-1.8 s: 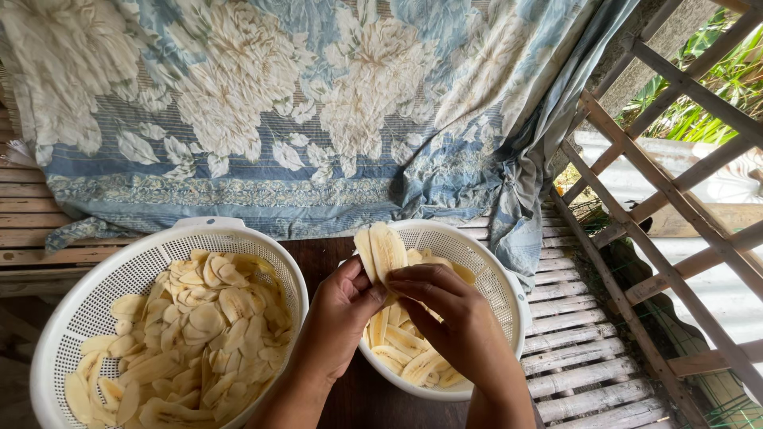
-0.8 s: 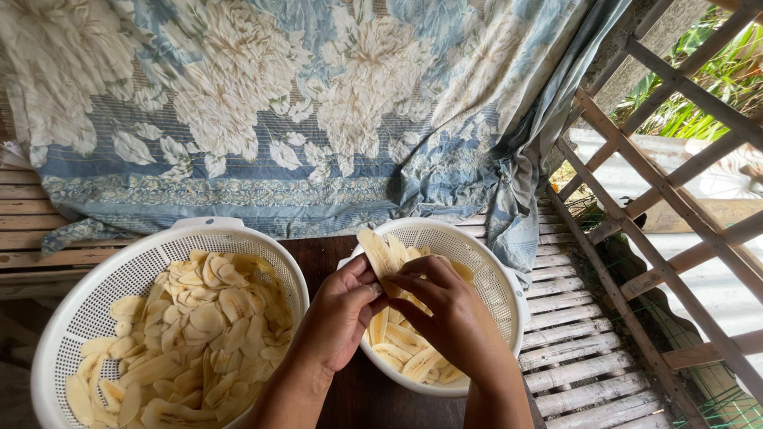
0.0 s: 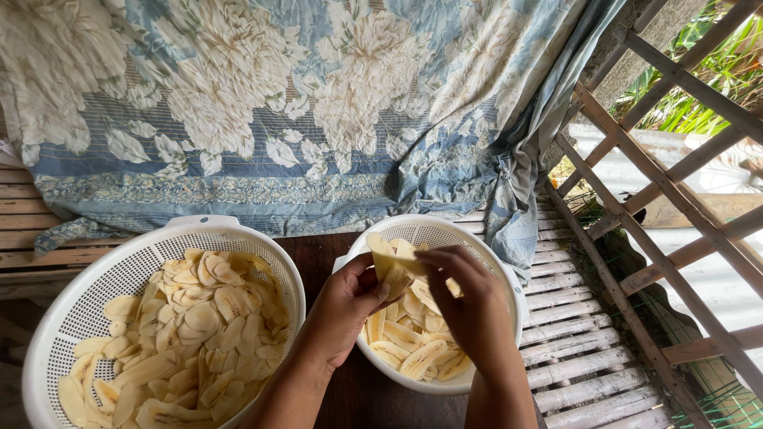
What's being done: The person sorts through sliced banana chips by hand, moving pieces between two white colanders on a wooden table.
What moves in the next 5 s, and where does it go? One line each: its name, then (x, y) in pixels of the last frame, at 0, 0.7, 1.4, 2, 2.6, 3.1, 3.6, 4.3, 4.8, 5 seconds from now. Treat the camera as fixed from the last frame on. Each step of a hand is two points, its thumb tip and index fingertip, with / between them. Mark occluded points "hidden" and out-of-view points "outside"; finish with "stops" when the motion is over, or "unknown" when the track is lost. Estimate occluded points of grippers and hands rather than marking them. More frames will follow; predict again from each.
bunch of banana slices: (389, 262) (402, 268) (397, 265) (354, 249) hidden hidden hidden hidden hidden hidden
bunch of banana slices: hidden hidden hidden hidden hidden (93, 408) (101, 411) (86, 398) (325, 291) (385, 291)
left hand: (390, 284)/(396, 260) (385, 273)/(401, 264) (380, 270)/(392, 262) (357, 257)/(359, 253) (352, 290)/(361, 252) (109, 372)/(121, 367) (119, 394)/(100, 396) (62, 419)/(101, 390) (332, 293)/(333, 293) (394, 306)/(394, 298)
right hand: (425, 270)/(417, 256) (437, 261)/(437, 231) (431, 263)/(430, 227) (456, 293)/(447, 284) (450, 279)/(443, 268) (446, 276)/(439, 264) (443, 278)/(435, 266) (439, 283)/(430, 268) (394, 290)/(390, 255) (409, 284)/(402, 254)

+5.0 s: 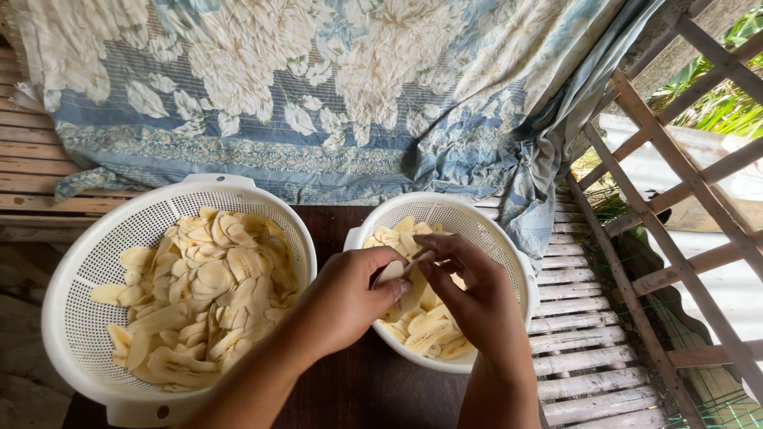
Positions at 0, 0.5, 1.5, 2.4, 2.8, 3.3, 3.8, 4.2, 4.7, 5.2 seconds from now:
bunch of banana slices: (399, 274) (392, 266) (413, 249) (402, 262) (388, 240) (413, 271) (414, 271) (417, 280) (380, 246) hidden
left hand: (407, 290)/(407, 282) (395, 260)/(399, 248) (416, 271)/(417, 251) (403, 252)/(400, 243) (373, 226)/(385, 218) (408, 267)/(416, 237) (400, 254)/(418, 241) (409, 259)/(422, 252) (377, 239)/(379, 226) (374, 249)/(378, 231)
right hand: (425, 269)/(420, 238) (449, 256)/(446, 231) (426, 260)/(428, 225) (425, 264)/(423, 244) (489, 238)/(492, 219) (418, 269)/(415, 246) (425, 266)/(426, 251) (422, 275)/(420, 259) (441, 266)/(441, 236) (434, 256)/(424, 242)

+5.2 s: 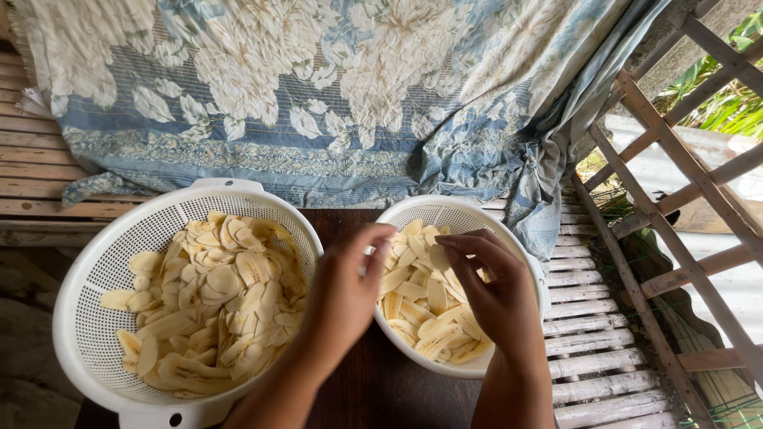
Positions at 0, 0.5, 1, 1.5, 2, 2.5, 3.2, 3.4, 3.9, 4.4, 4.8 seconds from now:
bunch of banana slices: hidden (217, 282) (222, 278) (227, 277) (354, 254) (423, 254) (421, 259) (419, 252) stops
left hand: (391, 247)/(395, 229) (215, 270)/(192, 258) (225, 278)/(200, 270) (235, 288)/(217, 265) (351, 266)/(362, 252) (418, 264)/(429, 239) (409, 265)/(427, 237) (406, 265)/(425, 236) (409, 257)/(416, 225) (421, 274)/(424, 223) (424, 277)/(423, 226)
right hand: (450, 255)/(440, 241) (466, 247)/(458, 240) (466, 249)/(458, 238) (463, 251)/(456, 239) (432, 266)/(430, 236) (475, 248)/(471, 238) (421, 262)/(421, 234) (427, 263)/(431, 250) (461, 255)/(460, 235) (436, 262)/(437, 249) (445, 259)/(448, 247)

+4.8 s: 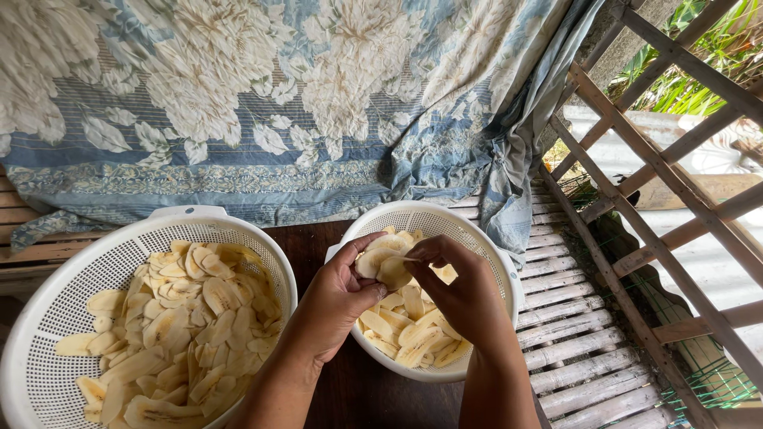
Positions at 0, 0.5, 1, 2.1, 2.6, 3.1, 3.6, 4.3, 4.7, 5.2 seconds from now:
bunch of banana slices: (385, 261) (374, 256) (377, 253) (394, 261) (395, 276) (389, 296) (436, 271) hidden hidden hidden
bunch of banana slices: hidden hidden hidden hidden hidden hidden hidden (181, 267) (155, 245) (348, 273)
left hand: (390, 288)/(385, 237) (382, 279)/(376, 231) (379, 269)/(375, 233) (381, 269)/(383, 245) (398, 281)/(397, 261) (379, 311)/(379, 272) (118, 286)/(173, 261) (147, 287)/(211, 259) (152, 246)/(178, 223) (342, 268)/(367, 256)
right hand: (409, 268)/(411, 255) (462, 252)/(463, 241) (408, 263)/(406, 240) (424, 262)/(418, 238) (416, 279)/(415, 253) (405, 305)/(396, 283) (444, 268)/(438, 245) (441, 258)/(436, 241) (423, 263)/(418, 244) (387, 288)/(385, 246)

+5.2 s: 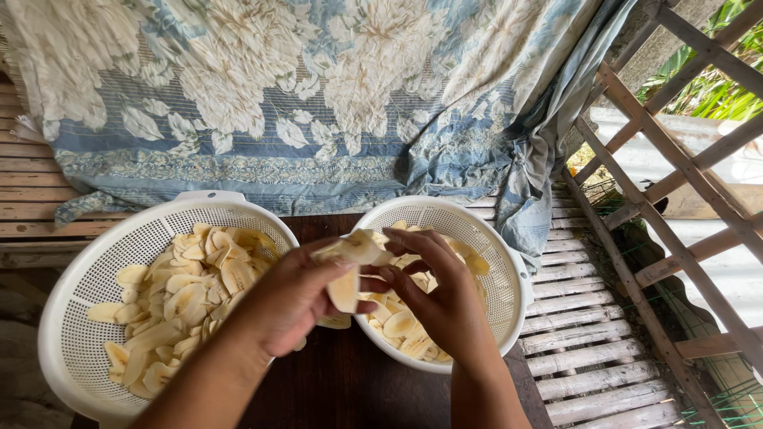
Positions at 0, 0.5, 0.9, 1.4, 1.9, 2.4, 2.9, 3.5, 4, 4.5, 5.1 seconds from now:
bunch of banana slices: (352, 259) (332, 230) (349, 236) (352, 237) (362, 234) (383, 252) (357, 225) (360, 241) (372, 245) (371, 238) (334, 234)
left hand: (346, 253)/(372, 245) (339, 230)/(355, 205) (343, 232)/(376, 216) (343, 231)/(377, 214) (372, 245)/(382, 209) (393, 265)/(414, 258) (359, 235)/(373, 207) (356, 268)/(381, 222) (375, 272)/(395, 223) (358, 234)/(390, 221) (328, 220)/(356, 208)
right hand: (388, 276)/(388, 234) (415, 256)/(415, 233) (378, 278)/(370, 258) (414, 252)/(405, 243) (417, 252)/(416, 228) (431, 252)/(428, 228) (431, 246)/(427, 227) (391, 274)/(381, 258) (440, 244)/(433, 225) (450, 235)/(445, 222) (447, 258)/(443, 250)

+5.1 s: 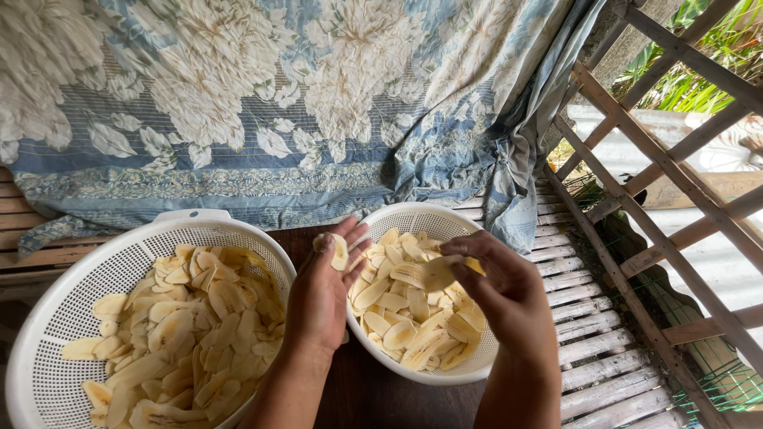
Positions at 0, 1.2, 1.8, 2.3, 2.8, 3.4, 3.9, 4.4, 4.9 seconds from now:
bunch of banana slices: hidden (212, 264) (190, 269) (315, 259) (363, 254) (374, 258) (385, 264) (380, 262) (362, 255)
left hand: (328, 236)/(354, 222) (197, 270)/(231, 246) (181, 276)/(178, 272) (291, 229)/(300, 233) (364, 270)/(337, 216) (375, 282)/(344, 212) (382, 281)/(382, 243) (380, 277)/(366, 215) (364, 277)/(348, 214)
right hand: (451, 269)/(447, 260) (451, 285)/(442, 269) (430, 296)/(422, 272) (369, 308)/(360, 266) (395, 281)/(383, 254) (413, 260)/(404, 244) (453, 240)/(443, 229) (414, 275)/(406, 253) (450, 251)/(451, 226)

